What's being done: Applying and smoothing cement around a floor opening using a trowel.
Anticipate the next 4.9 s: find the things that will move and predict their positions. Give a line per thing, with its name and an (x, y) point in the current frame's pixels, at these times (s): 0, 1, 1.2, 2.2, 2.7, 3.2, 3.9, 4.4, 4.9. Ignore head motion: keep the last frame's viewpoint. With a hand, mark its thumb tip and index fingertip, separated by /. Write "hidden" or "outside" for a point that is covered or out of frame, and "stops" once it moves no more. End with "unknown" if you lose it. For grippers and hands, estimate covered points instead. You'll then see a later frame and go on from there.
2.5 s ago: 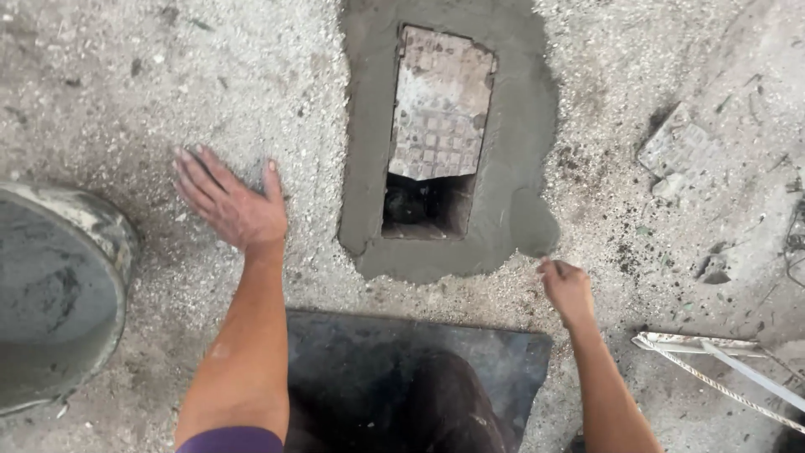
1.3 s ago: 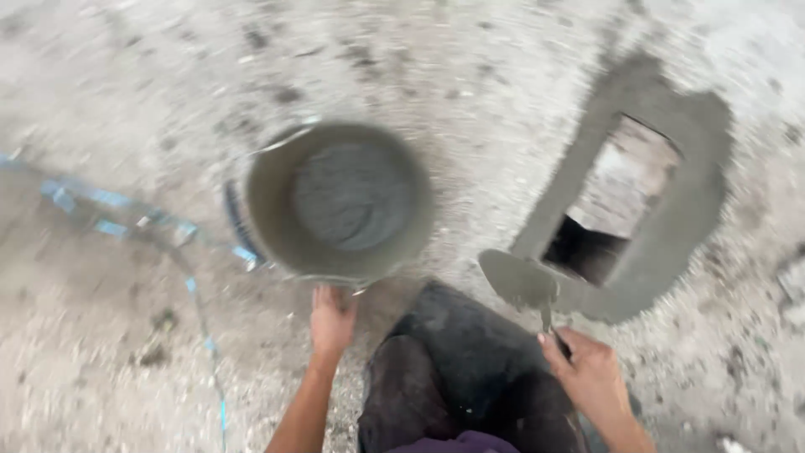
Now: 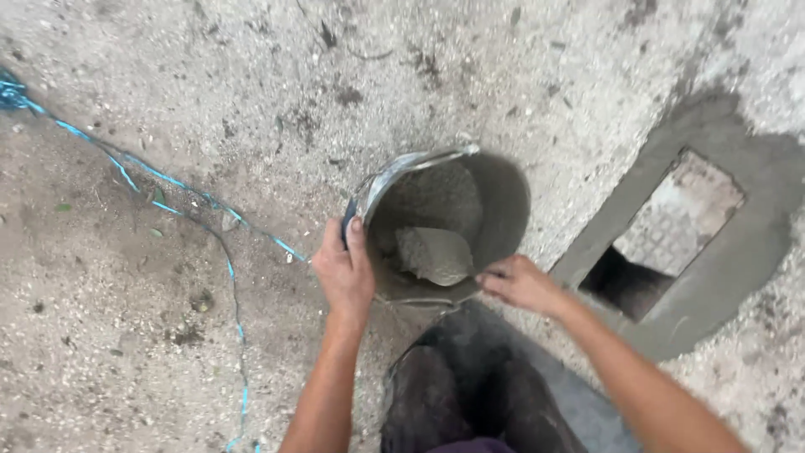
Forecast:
steel trowel with metal handle: (443, 259) (594, 336) (591, 332) (569, 324) (551, 330) (533, 316) (540, 319) (546, 267) (528, 307)
bucket of wet cement: (440, 229) (385, 202) stops
left hand: (351, 220)/(354, 230) (370, 282)/(373, 296) (488, 280)/(482, 263) (502, 219)/(488, 187) (502, 217)/(488, 187) (501, 217)/(485, 186) (501, 218)/(486, 187) (497, 217)/(486, 188) (505, 218)/(490, 188)
right hand: (471, 276)/(490, 290) (589, 372)/(570, 376) (587, 370)/(567, 363) (551, 357)/(552, 365) (552, 355)/(540, 368) (531, 347)/(520, 358) (537, 347)/(526, 354) (544, 286)/(529, 287) (523, 336)/(511, 345)

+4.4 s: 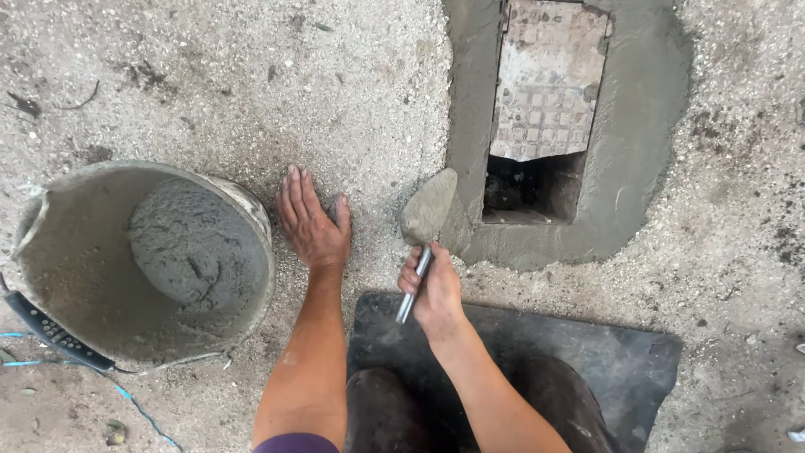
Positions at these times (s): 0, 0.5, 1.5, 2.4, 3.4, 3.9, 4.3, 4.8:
steel trowel with metal handle: (425, 221) (426, 277) (436, 198) (488, 202) (412, 267) (408, 251) (441, 231) (477, 226)
right hand: (434, 244)/(418, 254) (435, 312)/(423, 330) (448, 222)/(425, 230) (471, 248)/(474, 267) (430, 292)/(417, 310) (423, 270)/(407, 291) (446, 256)/(431, 271) (481, 273)/(463, 281)

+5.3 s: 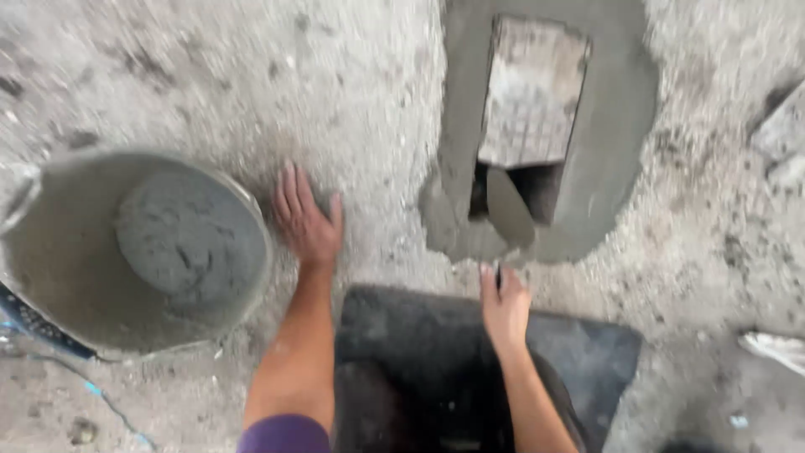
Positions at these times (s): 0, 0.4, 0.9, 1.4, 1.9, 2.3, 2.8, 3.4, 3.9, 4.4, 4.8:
steel trowel with metal handle: (513, 221) (488, 202) (477, 199) (476, 210) (509, 243) (503, 215) (505, 178) (504, 146) (497, 145) (495, 172) (514, 97)
right hand: (485, 270)/(495, 272) (500, 232)/(499, 245) (495, 228)/(491, 249) (497, 238)/(495, 261) (532, 277)/(535, 289) (530, 232)/(559, 235) (533, 200)/(559, 200) (529, 165)/(550, 168) (523, 158)/(541, 159) (522, 182)/(547, 188) (544, 117)/(553, 139)

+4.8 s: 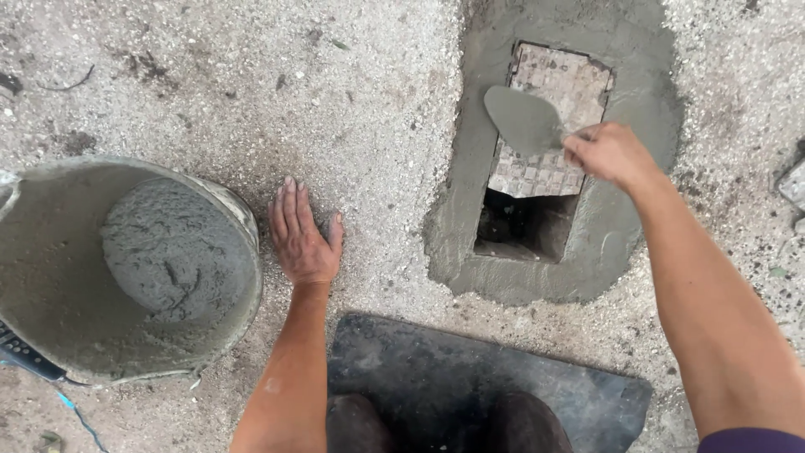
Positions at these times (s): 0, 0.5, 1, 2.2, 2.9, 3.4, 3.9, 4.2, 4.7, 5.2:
steel trowel with metal handle: (533, 126) (535, 263) (523, 272) (515, 301) (484, 321) (468, 347) (409, 320) (424, 295) (451, 311) (423, 306)
right hand: (563, 150)/(570, 173) (559, 280)/(586, 302) (545, 300)/(569, 318) (545, 314)/(564, 336) (507, 346)/(505, 374) (484, 374)/(476, 399) (422, 349)/(409, 370) (430, 324)/(414, 339) (460, 347)/(451, 368) (442, 332)/(431, 359)

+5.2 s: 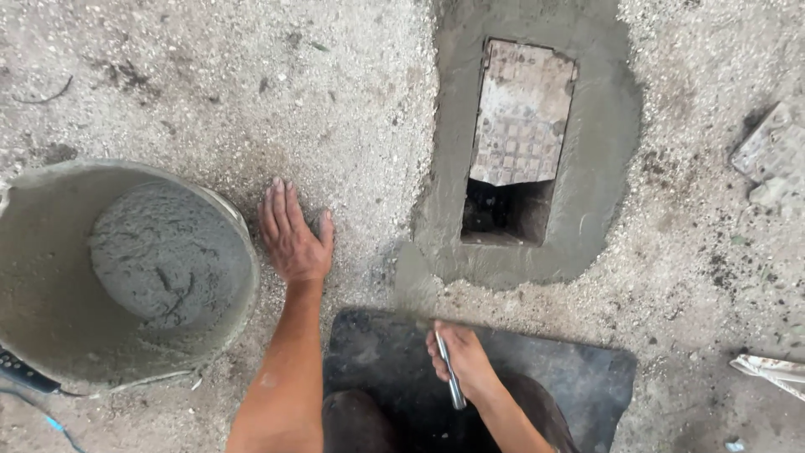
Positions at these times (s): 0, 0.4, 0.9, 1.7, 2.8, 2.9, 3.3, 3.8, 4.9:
steel trowel with metal handle: (416, 292) (408, 299) (497, 349) outside (521, 225) (505, 222) (490, 220) (484, 168) (475, 190)
left hand: (325, 210)/(288, 183) (326, 210)/(290, 185) (326, 246)/(310, 234) (382, 328)/(370, 317) (347, 284)/(301, 302) stops
right hand: (437, 315)/(428, 343) (428, 326)/(422, 351) (461, 440)/(445, 434) outside (561, 233)/(587, 226) (544, 228)/(565, 216) (527, 220)/(552, 207) (516, 176)/(535, 177) (510, 193)/(532, 182)

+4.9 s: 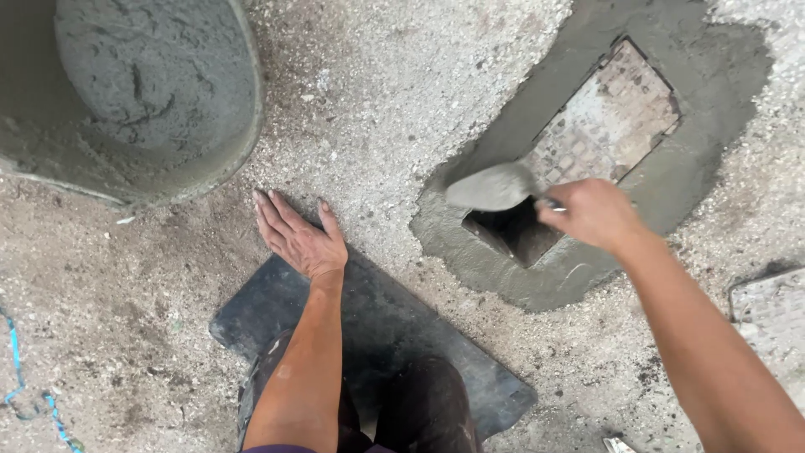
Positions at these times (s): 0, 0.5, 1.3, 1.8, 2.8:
steel trowel with metal handle: (503, 189) (559, 137) (512, 209) (562, 146) (530, 172)
right hand: (533, 213)/(558, 214) (591, 162)/(595, 179) (538, 230)/(559, 236) (582, 181)/(597, 193) (552, 193)/(570, 200)

